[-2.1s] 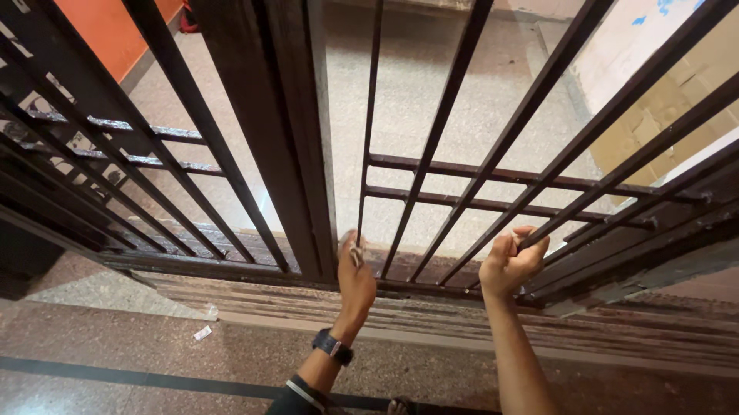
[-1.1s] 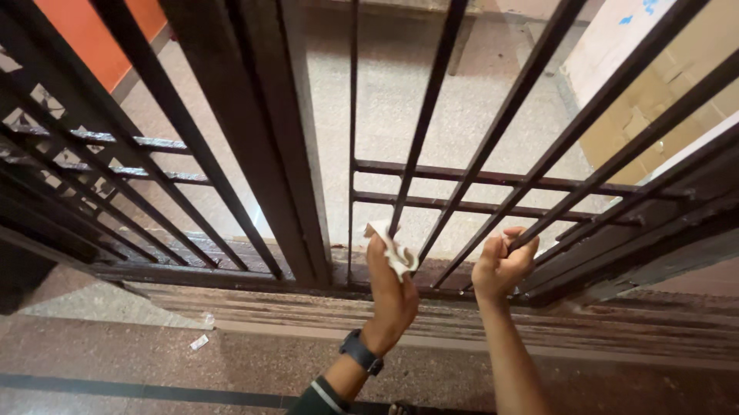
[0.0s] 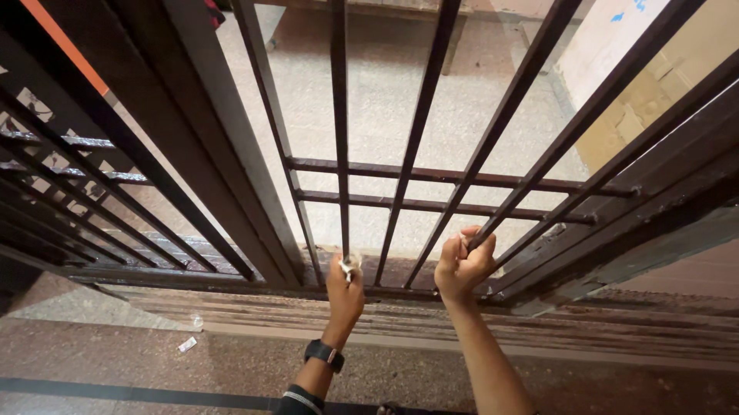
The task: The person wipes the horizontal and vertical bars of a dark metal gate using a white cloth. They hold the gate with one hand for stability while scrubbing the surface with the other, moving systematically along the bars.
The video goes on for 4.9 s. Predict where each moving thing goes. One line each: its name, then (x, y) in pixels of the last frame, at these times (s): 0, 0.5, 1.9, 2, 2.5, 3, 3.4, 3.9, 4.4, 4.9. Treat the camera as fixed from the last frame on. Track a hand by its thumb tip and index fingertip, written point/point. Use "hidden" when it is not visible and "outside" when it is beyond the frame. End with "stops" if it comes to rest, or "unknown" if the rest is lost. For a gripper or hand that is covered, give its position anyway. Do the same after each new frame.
white cloth: (349, 267) (349, 259) (287, 209) (300, 164) (324, 238) (339, 282) (358, 296) (348, 266) (335, 211) (308, 210)
left hand: (355, 263)/(351, 263) (357, 249)/(357, 255) (316, 207)/(305, 185) (313, 168)/(285, 135) (333, 243)/(319, 224) (345, 286)/(344, 276) (359, 307)/(356, 279) (284, 267)/(288, 248) (183, 161)/(119, 124) (201, 165)/(187, 141)
right hand: (458, 234)/(464, 234) (460, 234)/(465, 233) (461, 236)/(468, 234) (461, 236)/(469, 235) (470, 237)/(476, 235) (494, 236)/(507, 231) (402, 334)/(438, 293) (373, 275)/(378, 256) (353, 218)/(359, 204) (297, 226)/(328, 180)

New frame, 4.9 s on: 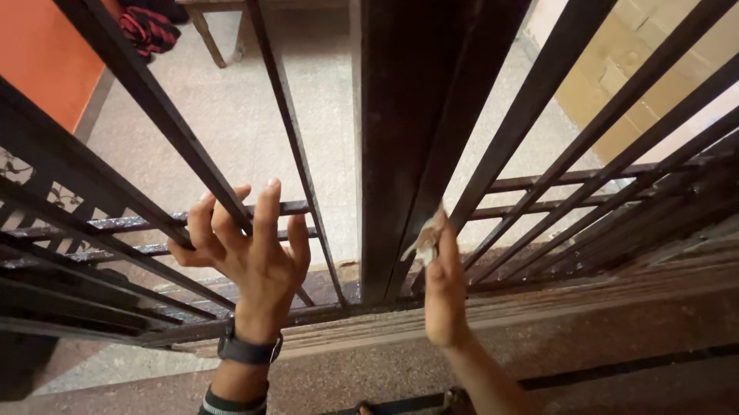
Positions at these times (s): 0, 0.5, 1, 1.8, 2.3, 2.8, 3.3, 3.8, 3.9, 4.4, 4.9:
white cloth: (427, 242) (432, 218) (400, 292) (445, 225) (395, 254) (375, 305) (367, 261) (380, 232) (377, 250) (379, 286) (373, 303)
left hand: (296, 213)/(277, 190) (290, 208)/(278, 193) (286, 215)/(277, 197) (288, 223)/(278, 203) (284, 219)/(273, 192) (283, 221)/(273, 197) (240, 248)/(192, 237) (218, 225)/(170, 220) (222, 228)/(172, 225) (215, 246)/(121, 255) (224, 246)/(143, 246)
right hand: (431, 263)/(433, 204) (431, 227)/(438, 193) (399, 292)/(411, 269) (434, 230)/(450, 187) (383, 270)/(417, 246) (371, 305)/(394, 293) (369, 269)/(379, 259) (337, 245)/(340, 222) (339, 264)/(342, 236) (357, 297)/(359, 282) (358, 308)/(357, 293)

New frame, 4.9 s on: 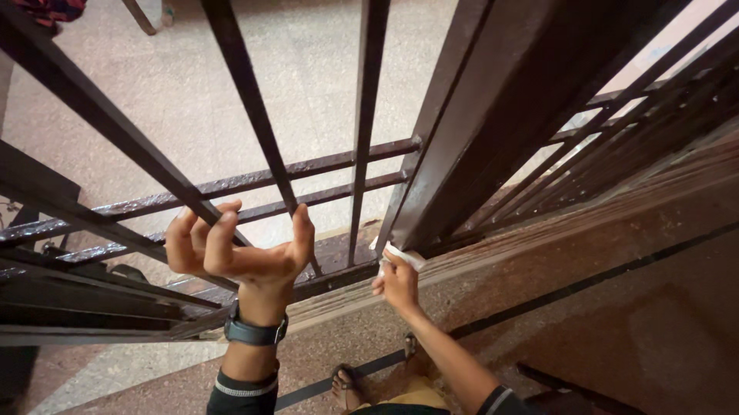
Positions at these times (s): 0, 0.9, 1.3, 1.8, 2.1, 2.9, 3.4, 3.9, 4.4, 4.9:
white cloth: (398, 257) (395, 225) (401, 200) (397, 219) (387, 240) (419, 197) (413, 198) (378, 257) (365, 272) (352, 266)
left hand: (293, 204)/(221, 211) (293, 212)/(246, 211) (293, 211)/(241, 213) (300, 240)/(247, 235) (284, 218)/(281, 222) (257, 229)/(248, 248) (255, 231)/(248, 251) (259, 227)/(252, 246) (264, 229)/(253, 246) (265, 228)/(255, 245)
right hand: (385, 264)/(380, 250) (389, 235)/(395, 232) (391, 200)/(409, 174) (396, 209)/(403, 202) (384, 238)/(396, 236) (406, 197)/(414, 182) (394, 194)/(398, 185) (376, 262)/(381, 242) (370, 281)/(367, 266) (351, 283)/(343, 261)

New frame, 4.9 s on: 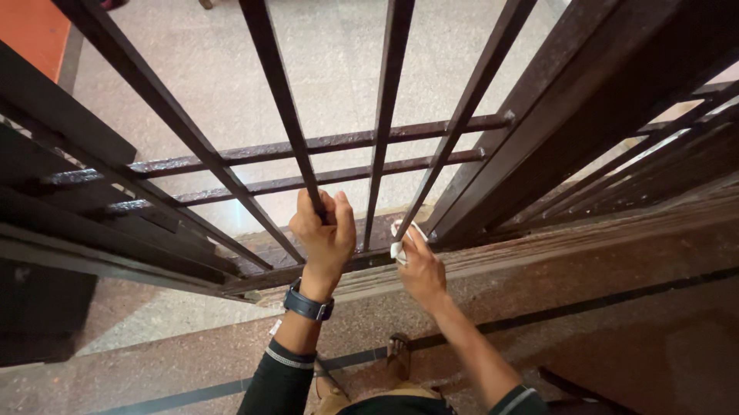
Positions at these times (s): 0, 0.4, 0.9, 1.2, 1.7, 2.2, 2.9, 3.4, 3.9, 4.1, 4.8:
white cloth: (403, 241) (402, 238) (412, 252) (440, 209) (448, 176) (484, 183) (411, 194) (442, 185) (421, 195) (412, 212) (428, 223)
right hand: (402, 257)/(395, 235) (404, 255)/(397, 234) (408, 253)/(402, 242) (435, 216)/(421, 207) (426, 182)/(431, 174) (459, 192)/(462, 163) (409, 212)/(434, 154) (410, 194)/(414, 174) (411, 199)/(417, 182) (405, 212)/(406, 194) (438, 229)/(422, 215)

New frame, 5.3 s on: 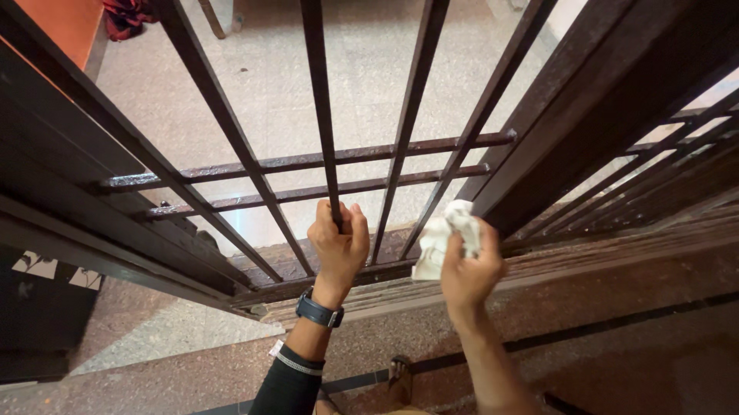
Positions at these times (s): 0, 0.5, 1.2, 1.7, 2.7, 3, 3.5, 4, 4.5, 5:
white cloth: (446, 240) (433, 229) (426, 211) (405, 251) (414, 237) (399, 258) (420, 218) (401, 244) (407, 271) (381, 219)
left hand: (356, 202)/(346, 218) (354, 204)/(344, 219) (354, 204)/(344, 219) (356, 203)/(346, 216) (357, 202)/(347, 219) (355, 203)/(345, 218) (356, 204)/(346, 220) (350, 212)/(345, 213) (354, 212)/(350, 217) (351, 246)/(331, 226)
right hand: (458, 229)/(463, 219) (431, 248)/(454, 189) (420, 201)/(427, 192) (400, 245)/(406, 234) (411, 229)/(416, 222) (396, 251)/(400, 245) (420, 205)/(423, 199) (401, 231)/(410, 221) (402, 269)/(416, 249) (377, 218)/(376, 201)

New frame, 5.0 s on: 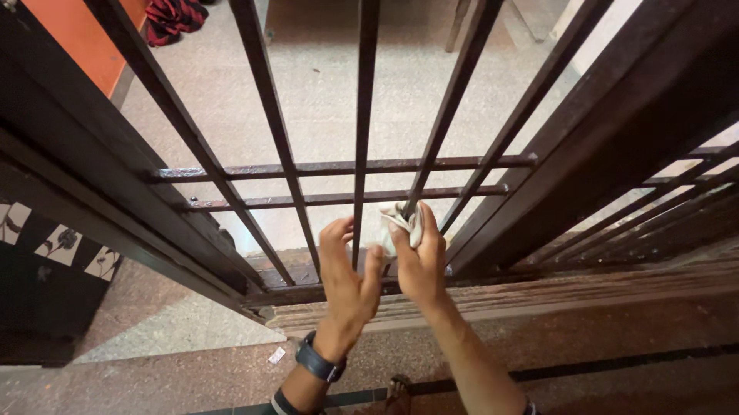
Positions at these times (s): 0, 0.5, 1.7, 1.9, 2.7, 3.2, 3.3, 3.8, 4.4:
white cloth: (400, 227) (383, 274) (388, 263) (383, 270) (401, 236) (391, 277) (389, 291) (366, 266) (359, 240)
left hand: (370, 250)/(353, 229) (272, 179)/(217, 163) (284, 209)/(272, 225) stops
right hand: (396, 226)/(397, 210) (382, 275)/(383, 253) (387, 261)/(391, 259) (381, 267)/(387, 257) (398, 233)/(401, 231) (387, 279)/(398, 266) (388, 284)/(396, 272) (361, 268)/(369, 249) (359, 240)/(357, 229)

